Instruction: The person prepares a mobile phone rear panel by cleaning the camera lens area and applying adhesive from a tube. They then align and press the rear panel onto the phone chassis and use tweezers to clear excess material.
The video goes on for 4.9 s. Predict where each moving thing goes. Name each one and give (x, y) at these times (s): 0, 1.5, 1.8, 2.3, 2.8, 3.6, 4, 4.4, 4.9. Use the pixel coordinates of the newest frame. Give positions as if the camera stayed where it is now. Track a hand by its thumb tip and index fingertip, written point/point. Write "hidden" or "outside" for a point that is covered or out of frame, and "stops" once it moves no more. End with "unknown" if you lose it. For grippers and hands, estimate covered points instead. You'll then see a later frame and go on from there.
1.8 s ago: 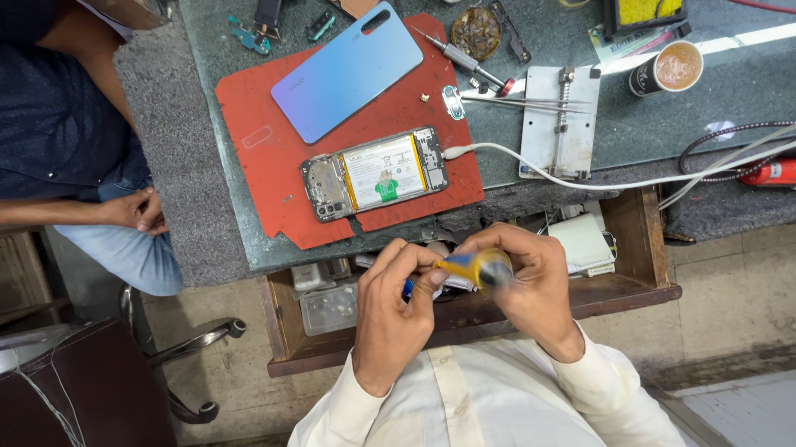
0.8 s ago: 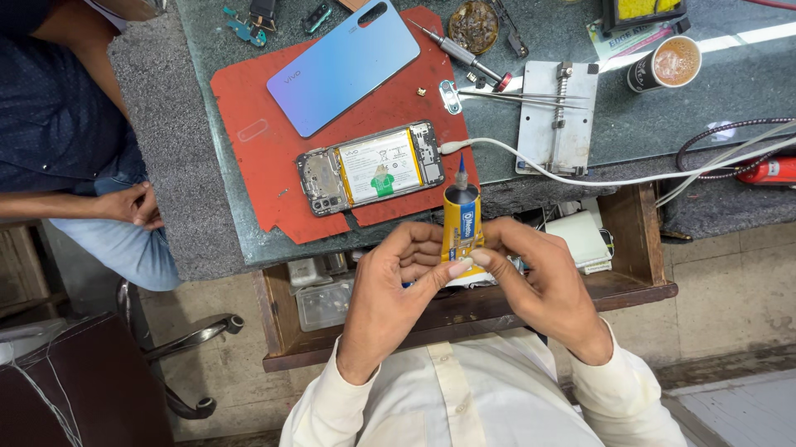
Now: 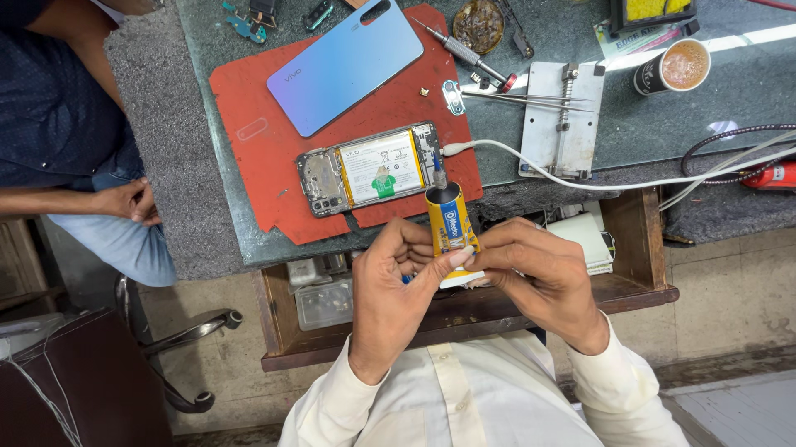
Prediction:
yellow and blue glue tube: (450, 226) (470, 237) (487, 294) (486, 307) (516, 302) (507, 278) (449, 228) (464, 232) (483, 239)
left hand: (462, 253)/(438, 249) (452, 266)/(453, 240) (449, 265)/(452, 244) (448, 273)/(458, 254) (458, 284)/(465, 260) (460, 282)/(459, 261) (452, 267)/(450, 268) (468, 266)/(468, 266) (425, 249)/(429, 211)
right hand: (481, 275)/(472, 260) (482, 264)/(487, 230) (479, 264)/(476, 242) (490, 261)/(486, 259) (495, 256)/(494, 257) (500, 250)/(490, 253) (472, 264)/(470, 255) (487, 262)/(473, 234) (509, 250)/(491, 230)

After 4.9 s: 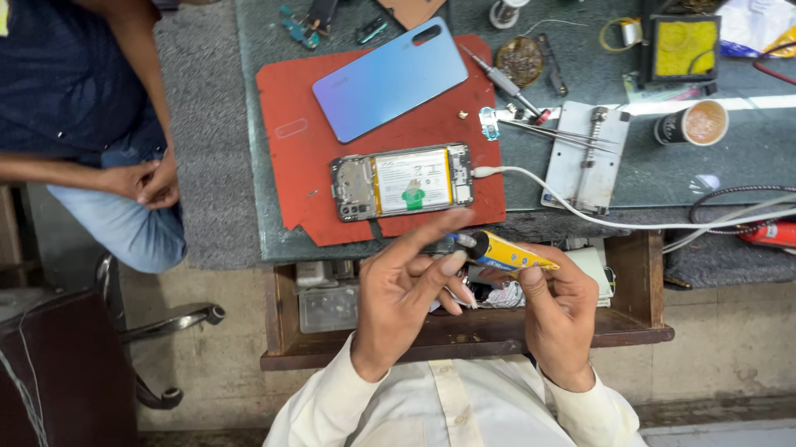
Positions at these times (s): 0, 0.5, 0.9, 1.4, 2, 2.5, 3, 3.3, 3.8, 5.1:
yellow and blue glue tube: (507, 255) (512, 253) (517, 254) (518, 254) (518, 255) (535, 245) (583, 237) (589, 236) (620, 228) (537, 219)
blue phone rear panel with grey inside: (389, 79) (389, 79) (389, 79) (389, 79) (389, 79) (389, 79) (402, 73) (398, 75) (389, 157) (405, 223)
left hand: (456, 258)/(461, 222) (465, 253)/(481, 235) (472, 255)/(486, 235) (477, 255)/(489, 237) (477, 256)/(489, 235) (460, 240)/(467, 201) (415, 122)/(398, 44) (405, 118)/(394, 44) (348, 166)/(397, 114) (364, 226)/(426, 212)
right hand: (528, 268)/(510, 247) (531, 264)/(511, 248) (534, 262)/(515, 251) (537, 263)/(515, 250) (537, 261)/(517, 252) (556, 262)/(537, 237) (595, 255)/(584, 225) (604, 254)/(591, 230) (625, 245)/(626, 222) (560, 228)/(572, 204)

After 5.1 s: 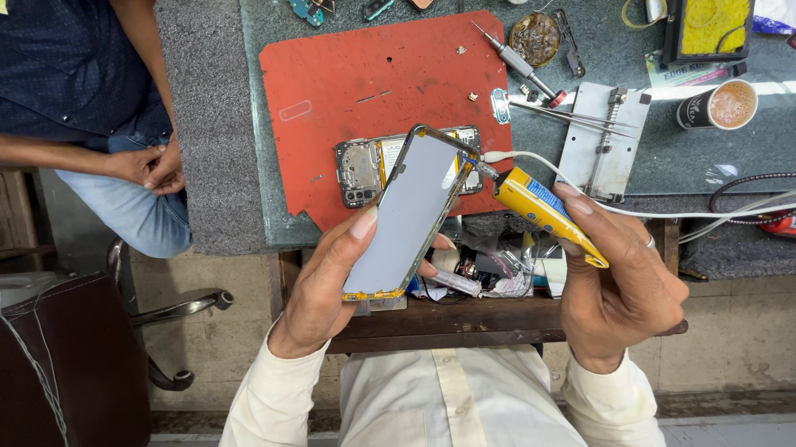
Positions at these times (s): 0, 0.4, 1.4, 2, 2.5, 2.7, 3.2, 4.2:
yellow and blue glue tube: (545, 211) (542, 212) (545, 215) (545, 220) (543, 220) (539, 224) (541, 226) (534, 233)
right hand: (568, 221)/(582, 196) (572, 222)/(579, 198) (583, 232)/(580, 203) (581, 234)/(581, 206) (580, 237)/(577, 208) (576, 241)/(573, 214) (576, 239)/(572, 218) (580, 254)/(567, 221)

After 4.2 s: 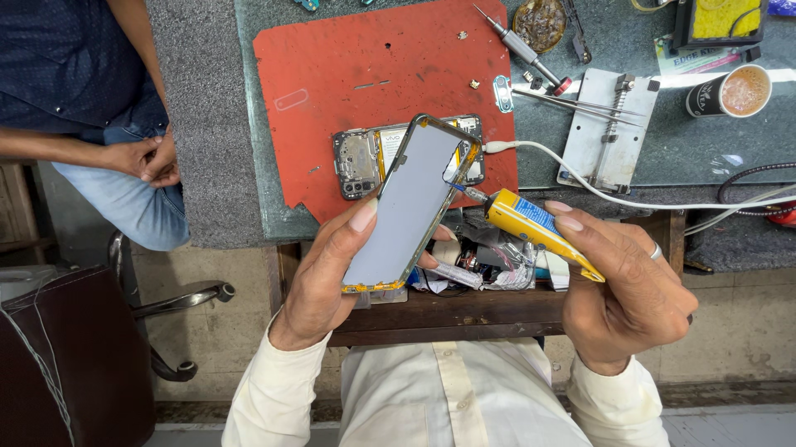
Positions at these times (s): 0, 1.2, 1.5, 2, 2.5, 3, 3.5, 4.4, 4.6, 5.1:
yellow and blue glue tube: (539, 227) (547, 224) (549, 222) (553, 218) (557, 216) (561, 213) (567, 209) (629, 26) outside outside
blue phone rear panel with grey inside: (407, 205) (409, 210) (410, 211) (412, 213) (415, 215) (418, 217) (420, 217) (393, 220) (389, 239) (389, 237)
left hand: (360, 210)/(428, 195) (368, 218)/(430, 200) (368, 219)/(429, 199) (372, 224)/(430, 198) (375, 229)/(429, 191) (377, 232)/(428, 188) (382, 231)/(432, 192) (341, 219)/(411, 190) (341, 237)/(407, 203) (334, 241)/(404, 197)
right hand: (585, 249)/(573, 214) (589, 240)/(582, 215) (590, 239)/(584, 210) (596, 241)/(587, 210) (598, 232)/(591, 210) (607, 230)/(598, 206) (609, 223)/(605, 204) (660, 57)/(679, 14) outside (520, 111)/(507, 72)

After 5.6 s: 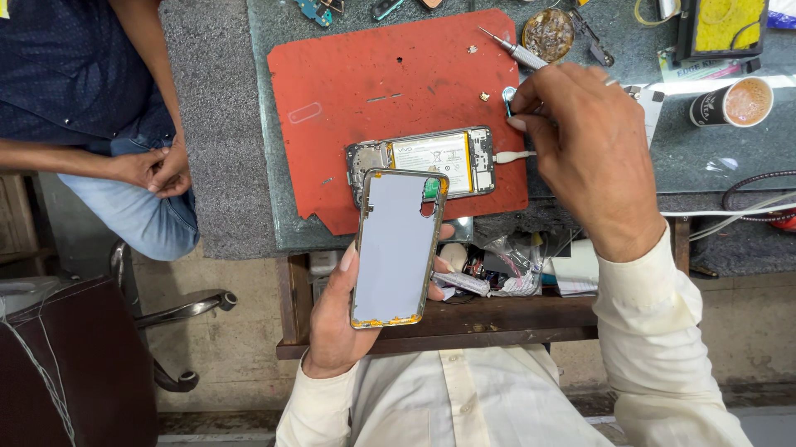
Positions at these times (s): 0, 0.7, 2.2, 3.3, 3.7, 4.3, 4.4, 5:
blue phone rear panel with grey inside: (398, 248) (401, 246) (375, 247) (402, 256) (407, 256) (416, 261) stops
small oval camera lens cover: (511, 102) (512, 106) (433, 201) (411, 208) (416, 209) (433, 215) (433, 216) (436, 209)
left hand: (344, 252)/(409, 207) (350, 251)/(413, 205) (330, 260)/(392, 211) (356, 264)/(417, 227) (360, 260)/(424, 228) (373, 273)/(432, 230) (374, 272)/(432, 231) (372, 261)/(436, 225)
right hand: (518, 119)/(523, 99) (525, 119)/(515, 89) (462, 193)/(463, 168) (435, 203)/(439, 184) (442, 204)/(451, 166) (445, 208)/(446, 182) (446, 207)/(447, 184) (457, 212)/(451, 181)

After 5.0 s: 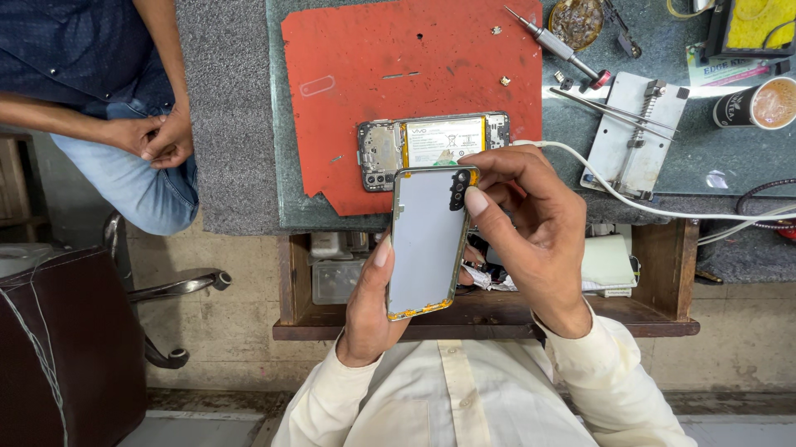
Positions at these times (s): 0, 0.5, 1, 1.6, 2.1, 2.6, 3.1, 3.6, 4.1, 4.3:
blue phone rear panel with grey inside: (429, 242) (426, 241) (354, 273) (406, 270) (362, 258) (360, 253) (406, 247) (427, 253) (436, 254) (438, 254)
small oval camera lens cover: (458, 190) (454, 188) (342, 208) (390, 205) (330, 199) (318, 203) (363, 203) (395, 211) (405, 215) (407, 214)
thin metal side-button strip: (400, 75) (400, 75) (400, 75) (400, 75) (400, 75) (394, 81) (426, 210) hidden hidden hidden
left hand: (382, 242)/(447, 211) (377, 240)/(448, 202) (330, 309)/(368, 210) (382, 305)/(396, 200) (351, 303)/(354, 177) (362, 302)/(347, 182) (421, 298)/(383, 182) (452, 308)/(415, 193) (457, 310)/(427, 197) (459, 312)/(428, 196)
right hand: (473, 197)/(469, 165) (506, 193)/(489, 168) (463, 282)/(424, 286) (473, 255)/(407, 259) (449, 116)/(452, 105) (419, 80)/(418, 78) (441, 218)/(446, 208) (438, 222)/(443, 211) (446, 225)/(448, 213) (447, 226)/(449, 212)

